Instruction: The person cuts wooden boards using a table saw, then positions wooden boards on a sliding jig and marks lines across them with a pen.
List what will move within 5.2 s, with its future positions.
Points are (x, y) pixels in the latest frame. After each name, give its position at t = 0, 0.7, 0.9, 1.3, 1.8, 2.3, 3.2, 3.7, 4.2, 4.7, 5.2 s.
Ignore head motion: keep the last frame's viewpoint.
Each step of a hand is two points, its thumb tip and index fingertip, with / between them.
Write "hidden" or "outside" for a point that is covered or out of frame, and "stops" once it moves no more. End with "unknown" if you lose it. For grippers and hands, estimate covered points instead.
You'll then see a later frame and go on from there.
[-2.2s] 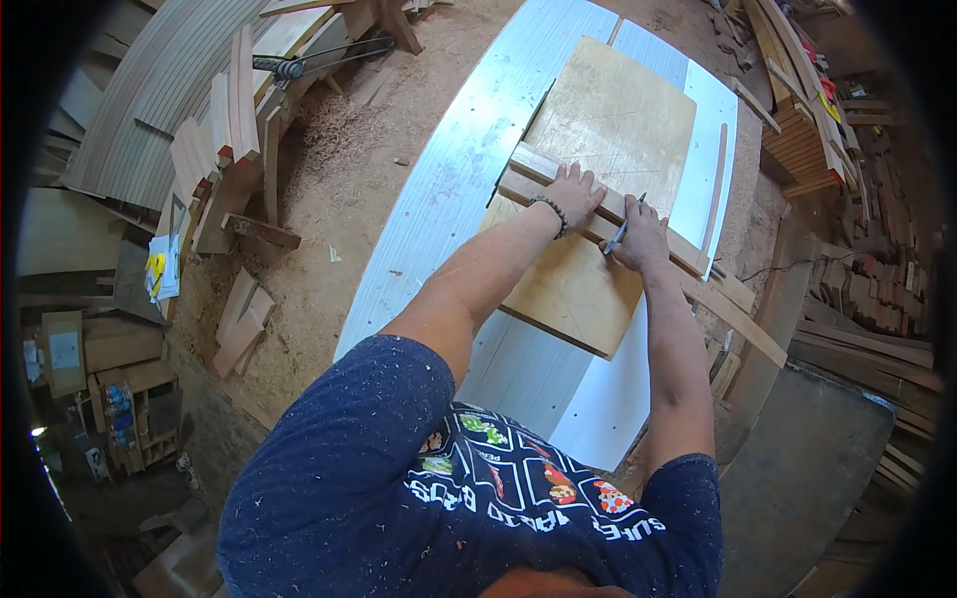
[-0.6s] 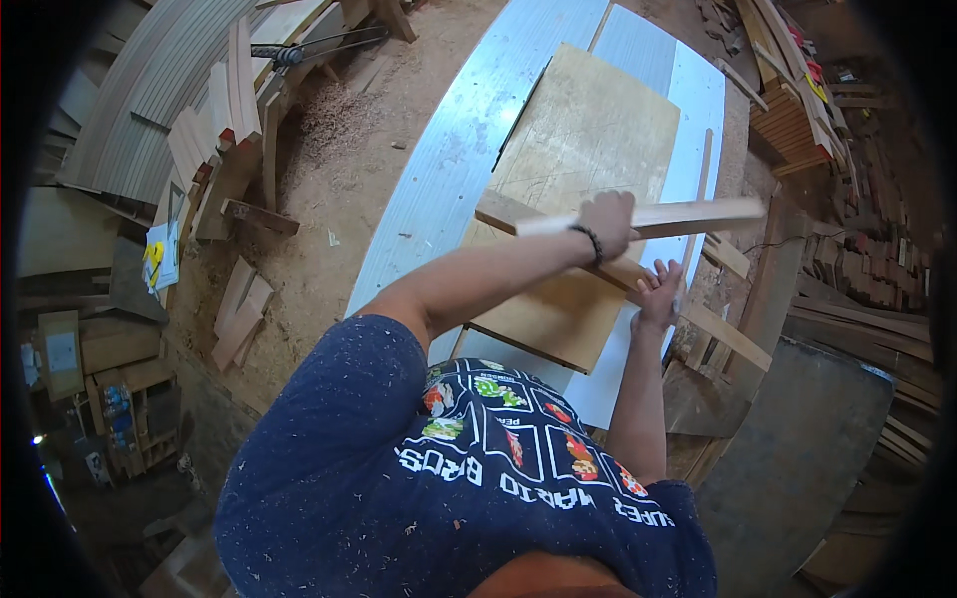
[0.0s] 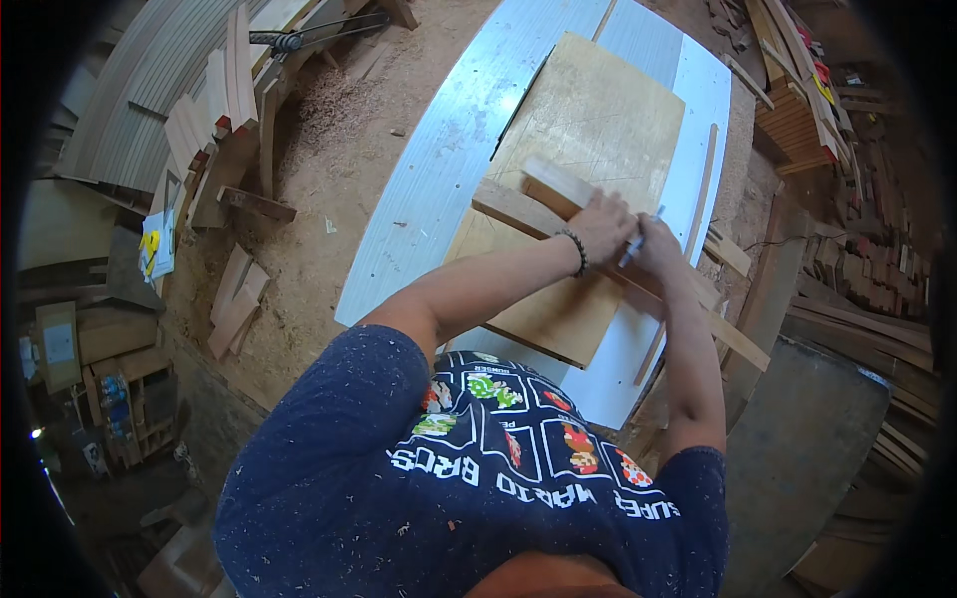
long wooden board: (624, 224) (590, 214) (591, 213) (591, 217) (590, 214) (592, 215) (591, 215) (593, 215) (590, 214) (604, 179) (608, 169)
plywood sliding jig with fence: (576, 191) (576, 191) (576, 191) (576, 191) (576, 191) (576, 191) (576, 191) (576, 191) (571, 191) (581, 160) (584, 152)
blue and white pen: (640, 238) (609, 228) (611, 228) (614, 230) (616, 233) (624, 238) (621, 236) (620, 235) (608, 240) (621, 202) (618, 205)
left hand: (619, 240)/(631, 213) (586, 216)/(586, 203) (587, 215)/(586, 203) (589, 216)/(589, 204) (591, 216)/(590, 204) (601, 223)/(600, 205) (592, 219)/(592, 206) (590, 220)/(593, 202) (582, 222)/(593, 198) (602, 183)/(610, 164) (606, 175)/(611, 169)
right hand: (629, 246)/(638, 220) (595, 232)/(605, 211) (598, 233)/(607, 211) (599, 235)/(607, 211) (600, 233)/(609, 211) (606, 240)/(614, 212) unknown

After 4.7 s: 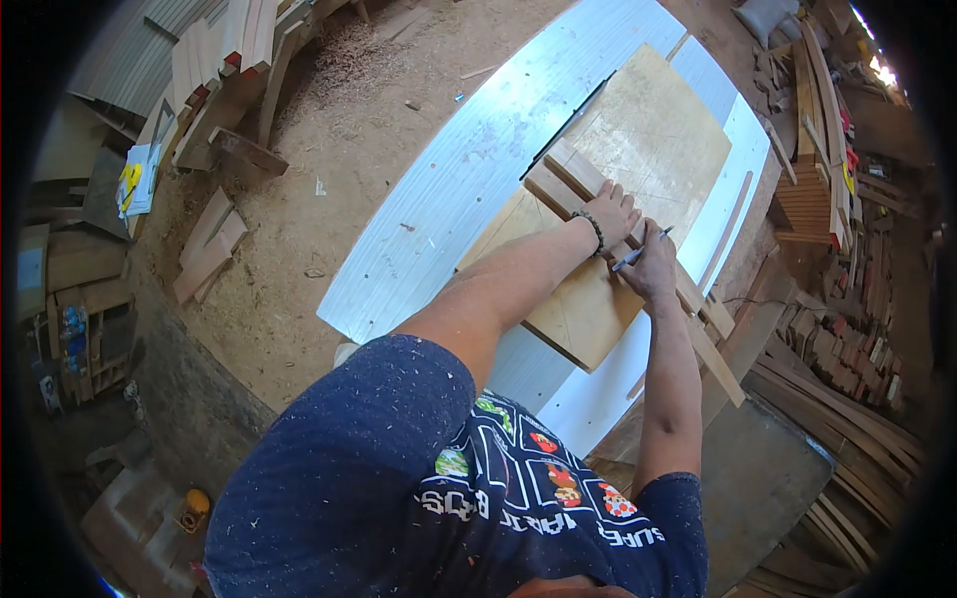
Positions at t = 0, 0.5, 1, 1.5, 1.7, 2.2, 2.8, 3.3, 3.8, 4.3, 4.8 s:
long wooden board: (628, 223) (634, 214) (609, 242) stops
plywood sliding jig with fence: (612, 199) (618, 193) (600, 219) stops
blue and white pen: (639, 251) (634, 252) (616, 287) (633, 273) (633, 274) (645, 317) (555, 244) (552, 244) (552, 243) (551, 244) (572, 258)
left hand: (624, 227)/(637, 208) (631, 220)/(637, 214) (600, 258)/(613, 238) (603, 250)/(608, 237) (602, 255)/(609, 238) (601, 253)/(617, 228) (590, 290)/(618, 233) (589, 289)/(617, 232) (590, 290)/(618, 232) (591, 287)/(616, 231) (589, 274)/(614, 230)
right hand: (614, 261)/(649, 220) (624, 256)/(653, 215) (605, 286)/(632, 251) (616, 273)/(632, 251) (616, 273)/(632, 250) (638, 277)/(638, 262) (548, 228)/(551, 218) (545, 227)/(544, 219) (544, 226)/(545, 219) (544, 226)/(544, 219) (558, 234)/(559, 224)

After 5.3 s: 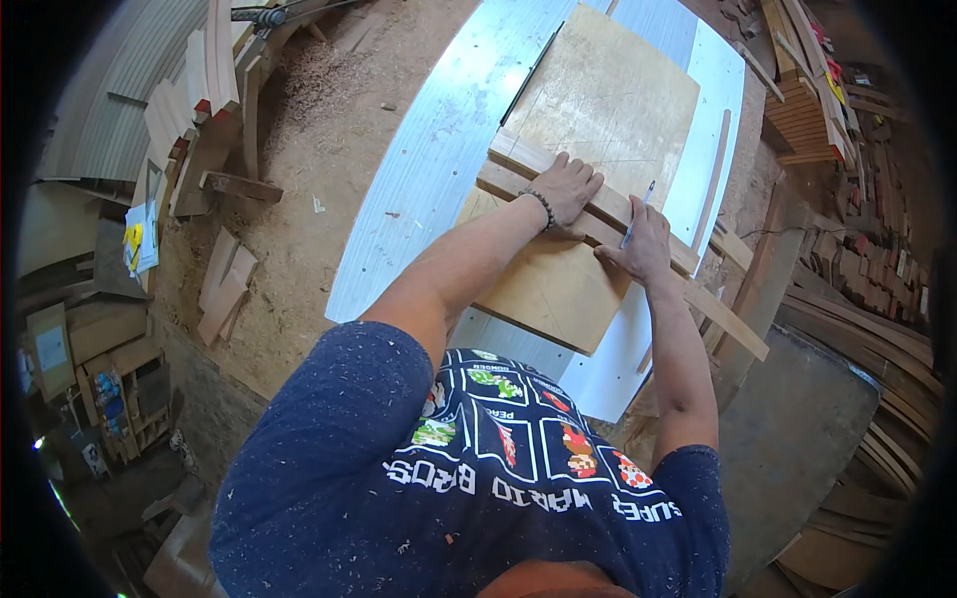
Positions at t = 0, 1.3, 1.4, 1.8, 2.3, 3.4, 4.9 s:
long wooden board: (600, 196) (615, 150) (618, 146) (619, 146) (586, 228) (594, 217) (586, 220)
plywood sliding jig with fence: (585, 173) (604, 134) (604, 130) (605, 130) (573, 195) stops
blue and white pen: (637, 217) (657, 155) (659, 151) (659, 150) (625, 245) (618, 220) (619, 237)
left hand: (579, 233)/(595, 175) (597, 180)/(611, 132) (599, 178)/(612, 130) (599, 180)/(609, 132) (576, 243)/(578, 207) (580, 216)/(587, 192) (583, 237)/(583, 212)
right hand: (604, 247)/(636, 197) (622, 198)/(648, 153) (623, 196)/(649, 151) (624, 195)/(649, 152) (590, 285)/(624, 228) (596, 227)/(609, 207) (599, 243)/(615, 218)

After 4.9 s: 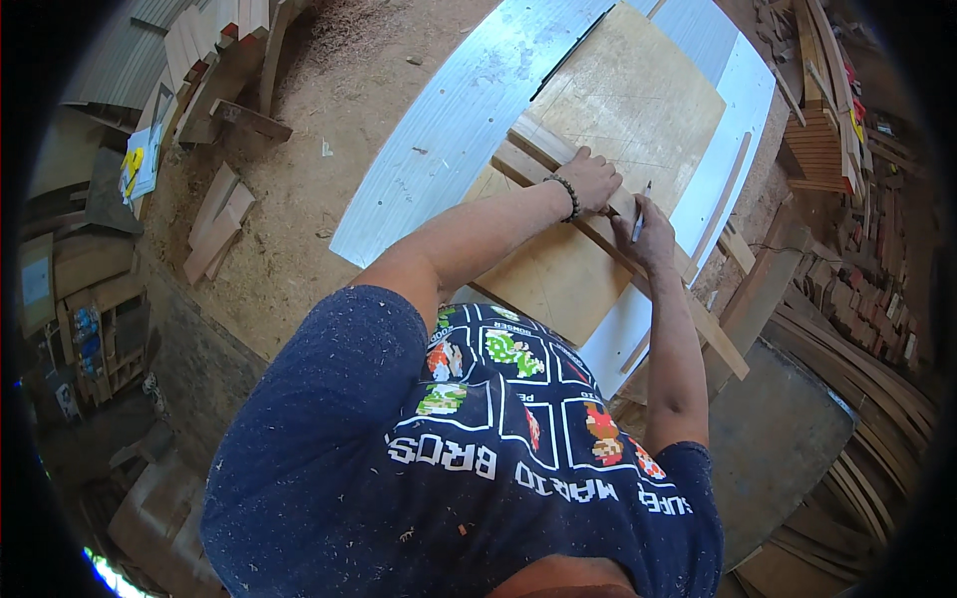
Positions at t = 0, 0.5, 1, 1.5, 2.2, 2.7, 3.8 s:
long wooden board: (610, 193) (610, 193) (609, 192) (633, 154) (641, 144) (648, 134) (611, 206)
plywood sliding jig with fence: (595, 170) (595, 170) (597, 165) (622, 133) (631, 122) (639, 113) (590, 168)
blue and white pen: (640, 215) (640, 216) (648, 188) (667, 151) (673, 139) (680, 129) (659, 228)
left hand: (604, 208)/(608, 185) (603, 217)/(613, 181) (587, 224)/(614, 179) (622, 155)/(634, 142) (629, 149)/(640, 129) (636, 139)/(648, 119) (553, 260)/(541, 211)
right hand: (619, 217)/(637, 197) (618, 219)/(638, 198) (602, 238)/(636, 190) (625, 195)/(657, 153) (633, 183)/(662, 142) (640, 171)/(669, 133) (638, 250)/(646, 223)

